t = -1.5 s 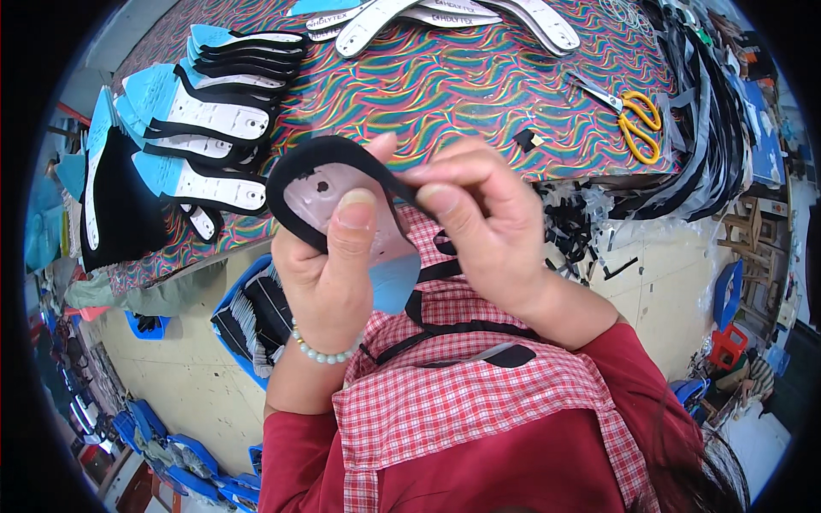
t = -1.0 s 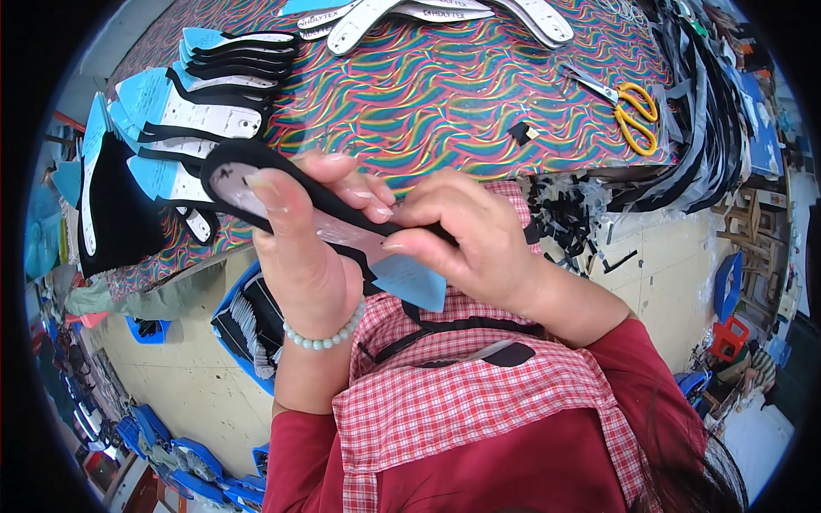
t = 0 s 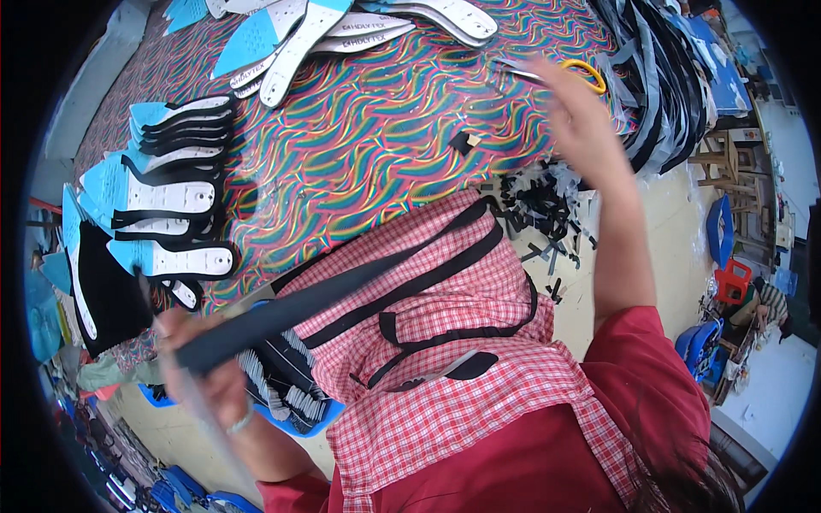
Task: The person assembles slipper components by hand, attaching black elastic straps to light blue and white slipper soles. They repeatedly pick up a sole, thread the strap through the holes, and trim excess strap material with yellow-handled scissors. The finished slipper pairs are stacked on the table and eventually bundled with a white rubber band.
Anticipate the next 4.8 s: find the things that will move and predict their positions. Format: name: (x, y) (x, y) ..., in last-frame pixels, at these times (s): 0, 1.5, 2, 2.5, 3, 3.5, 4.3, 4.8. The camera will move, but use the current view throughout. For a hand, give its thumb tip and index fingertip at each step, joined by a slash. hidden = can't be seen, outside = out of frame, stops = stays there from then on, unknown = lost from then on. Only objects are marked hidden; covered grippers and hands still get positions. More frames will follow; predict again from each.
blue and white sole with black trim: (186, 372) (276, 245) (281, 376) (123, 187) stops
long black strap: (327, 292) (288, 202) (288, 202) (288, 202) (288, 202) (288, 202) (358, 223) (273, 322)
bunch of untrimmed blue and white soles: (301, 45) (301, 45) (301, 45) (311, 31) (346, 6) (460, 12) outside outside
left hand: (156, 346)/(163, 329) (314, 215)/(335, 179) (308, 450)/(292, 222) (278, 151)/(254, 81) (307, 2)/(346, 10) (417, 75)/(398, 18) (352, 183)/(335, 172) (105, 381)/(101, 368)
right hand: (553, 111)/(532, 77) (394, 215)/(396, 206) (365, 300)/(351, 294) (349, 53)/(326, 15) outside (456, 62)/(465, 26) (444, 117)/(443, 64) (474, 294)/(451, 275)

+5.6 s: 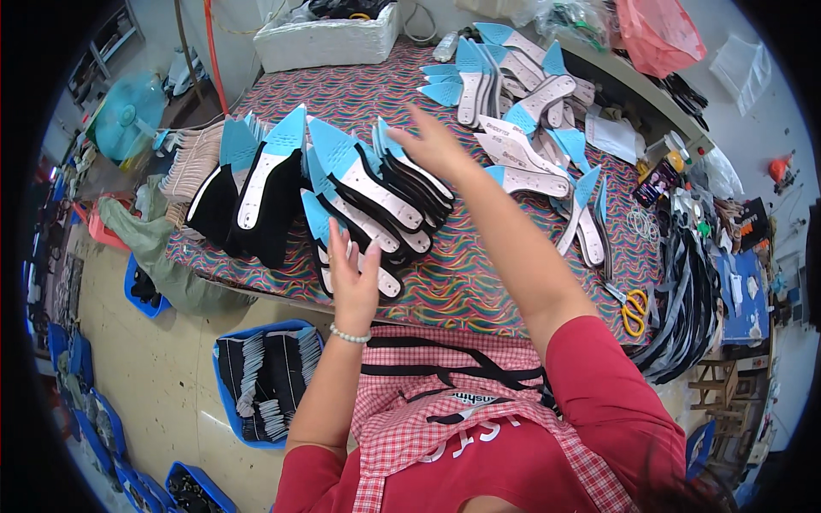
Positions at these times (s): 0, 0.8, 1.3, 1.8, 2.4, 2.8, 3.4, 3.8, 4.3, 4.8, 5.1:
stack of black-trimmed soles: (391, 190) (482, 238) (501, 254) (495, 253) (456, 253) (487, 271) (513, 279) (523, 278) (515, 276) (522, 272) (514, 272)
left hand: (378, 245)/(335, 219) (475, 289)/(453, 232) (484, 239)/(445, 208) (472, 246)/(463, 228) (410, 263)/(426, 250) (396, 263)/(408, 247) (490, 290)/(464, 252) (488, 253)/(479, 227) (490, 259)/(486, 246) (489, 215)/(504, 225) (486, 216)/(495, 219)
right hand: (386, 145)/(410, 116) (508, 275)/(532, 242) (514, 279)/(522, 260) (504, 295)/(533, 262) (469, 275)/(488, 236) (562, 293)/(552, 270) (540, 296)/(560, 278) (541, 299)/(557, 281) (540, 301)/(560, 287) (541, 300)/(561, 286) (540, 300)/(552, 286)

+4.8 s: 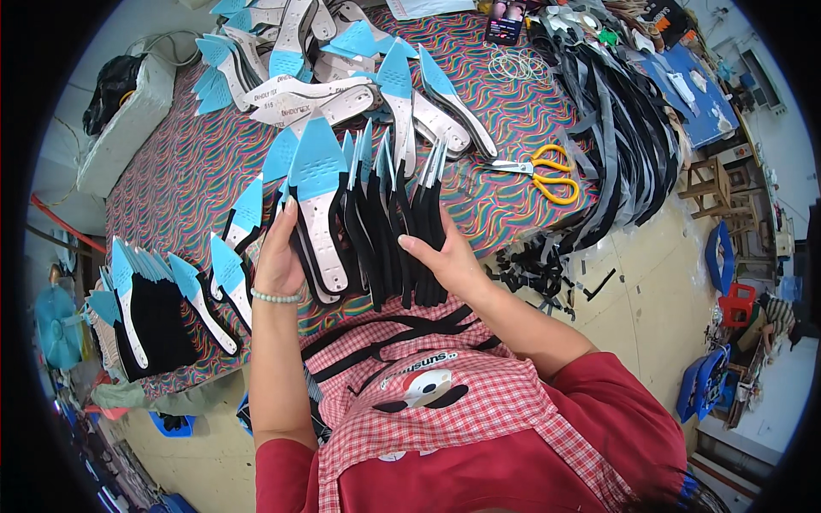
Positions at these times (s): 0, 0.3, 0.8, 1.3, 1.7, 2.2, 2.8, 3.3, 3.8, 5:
stack of black-trimmed soles: (369, 221) (365, 223) (383, 220) (383, 221) (335, 248) (339, 254) (335, 251) (327, 262) (338, 241) (359, 230)
left hand: (283, 201)/(313, 192) (288, 199)/(305, 190) (336, 203)/(317, 192) (321, 220)/(309, 208) (280, 275)/(280, 246) (299, 259)/(286, 235) (326, 301)/(285, 263) (310, 290)/(263, 262) (330, 288)/(273, 241) (333, 255)/(282, 235)
right hand: (403, 242)/(435, 200) (406, 240)/(427, 204) (412, 234)/(420, 206) (410, 235)/(417, 206) (376, 265)/(392, 209) (356, 257)/(363, 229) (369, 298)/(341, 253) (338, 291)/(346, 233) (359, 282)/(371, 215) (383, 230)/(394, 192)

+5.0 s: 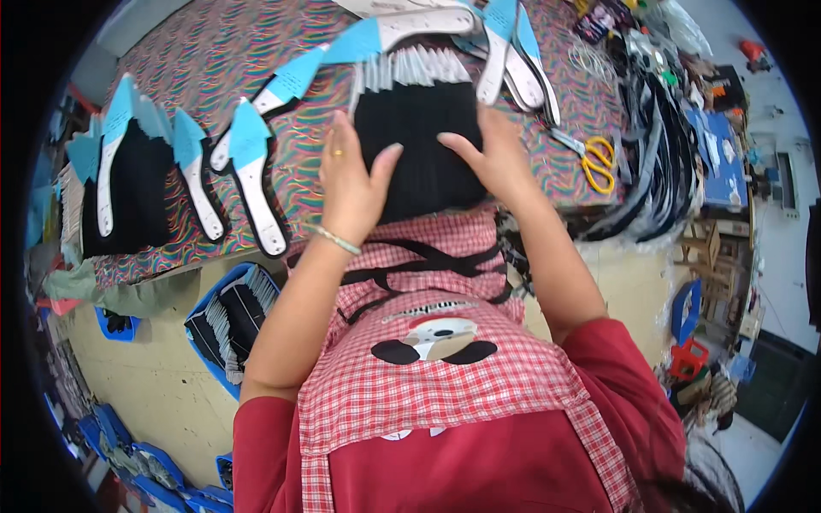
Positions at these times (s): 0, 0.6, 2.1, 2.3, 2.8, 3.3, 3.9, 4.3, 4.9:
stack of black-trimmed soles: (417, 139) (437, 130) (388, 151) (373, 155) (377, 150) (362, 162) (379, 141) stops
stack of black-trimmed soles: (136, 173) (136, 173) (136, 173) (136, 173) (136, 173) (131, 166) (194, 156) (210, 151) (271, 159)
blue and white sole with black trim: (253, 177) (260, 113) hidden hidden hidden hidden hidden hidden hidden
blue and white sole with black trim: (273, 95) (238, 128) hidden hidden hidden hidden hidden hidden hidden
left hand: (388, 150)/(336, 112) (262, 172)/(242, 136) (342, 139)/(316, 112) (325, 153)/(292, 129) (281, 212)/(250, 173) (120, 232)/(102, 231) (225, 206)/(188, 182) (214, 162)/(174, 155) (255, 183)/(214, 142)
right hand: (450, 144)/(470, 116) (346, 176)/(335, 152) (448, 161)/(472, 128) (432, 169)/(462, 132) (394, 118)/(389, 96) (317, 117)/(307, 84) (222, 192)/(244, 149) (224, 198)/(258, 157) (282, 239)/(303, 205)

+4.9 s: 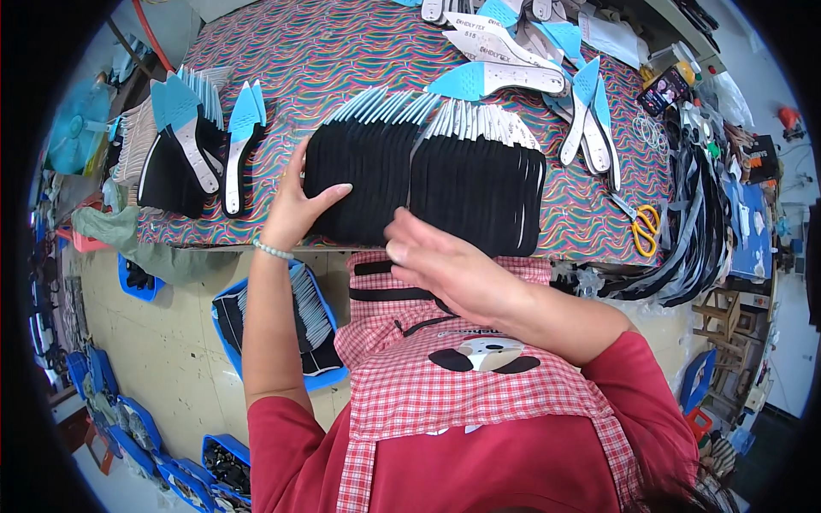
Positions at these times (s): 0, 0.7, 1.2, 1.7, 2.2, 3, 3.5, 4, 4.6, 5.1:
stack of black-trimmed soles: (477, 182) (459, 164) (457, 155) (457, 155) (457, 155) (457, 155) (457, 155) (457, 155) (455, 160) (433, 177)
stack of black-trimmed soles: (363, 169) (361, 175) (347, 181) (350, 179) (347, 176) (347, 176) (347, 176) (347, 176) (349, 177) (333, 175)
white rubber band: hidden hidden (652, 136) (675, 138) (648, 130) (514, 202) (400, 296) (419, 249) (425, 236) (398, 161)
left hand: (348, 189)/(309, 139) (337, 191)/(299, 157) (260, 206)/(250, 189) (248, 214)/(236, 197) (239, 243)/(225, 223) (519, 238)/(490, 154) (321, 234)/(314, 218) (319, 248)/(267, 241) (288, 240)/(283, 218) (269, 183)/(280, 168)
right hand: (397, 249)/(399, 222) (500, 153)/(517, 136) (643, 141)/(643, 141) (682, 124)/(680, 122) (629, 134)/(629, 133) (543, 198)/(533, 186) (474, 334)/(476, 316) (516, 197)/(542, 169) (529, 197)/(529, 169) (516, 153)/(503, 150)

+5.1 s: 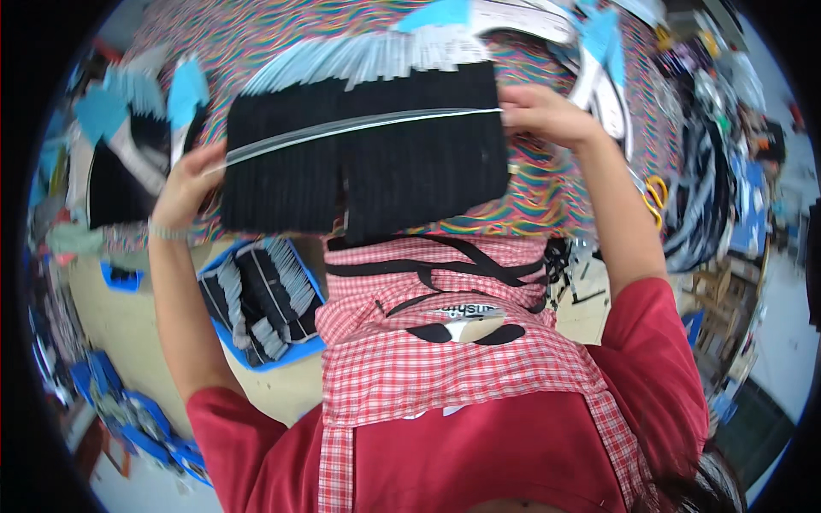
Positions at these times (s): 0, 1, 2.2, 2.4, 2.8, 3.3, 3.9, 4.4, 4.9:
stack of black-trimmed soles: (410, 139) (422, 77) (416, 247) (410, 252) (405, 249) (414, 119) (266, 307) (292, 322) (285, 323)
white rubber band: (366, 123) (398, 151) (394, 234) (393, 235) (394, 236) (438, 167) (292, 313) (289, 322) (288, 320)
left hand: (219, 164)/(231, 142) (286, 215)/(254, 144) (323, 272)/(306, 226) (315, 270)/(301, 230) (339, 271)/(282, 253) (341, 213)/(271, 171) (288, 340)/(284, 324) (311, 359)/(327, 354) (305, 316)/(303, 317)
right hand: (513, 109)/(497, 104) (541, 103)/(551, 75) (545, 183)/(524, 175) (544, 182)/(525, 171) (564, 216)/(567, 173) (573, 111)/(580, 84) (295, 294)/(281, 245) (272, 350)/(231, 330) (273, 200)/(280, 141)

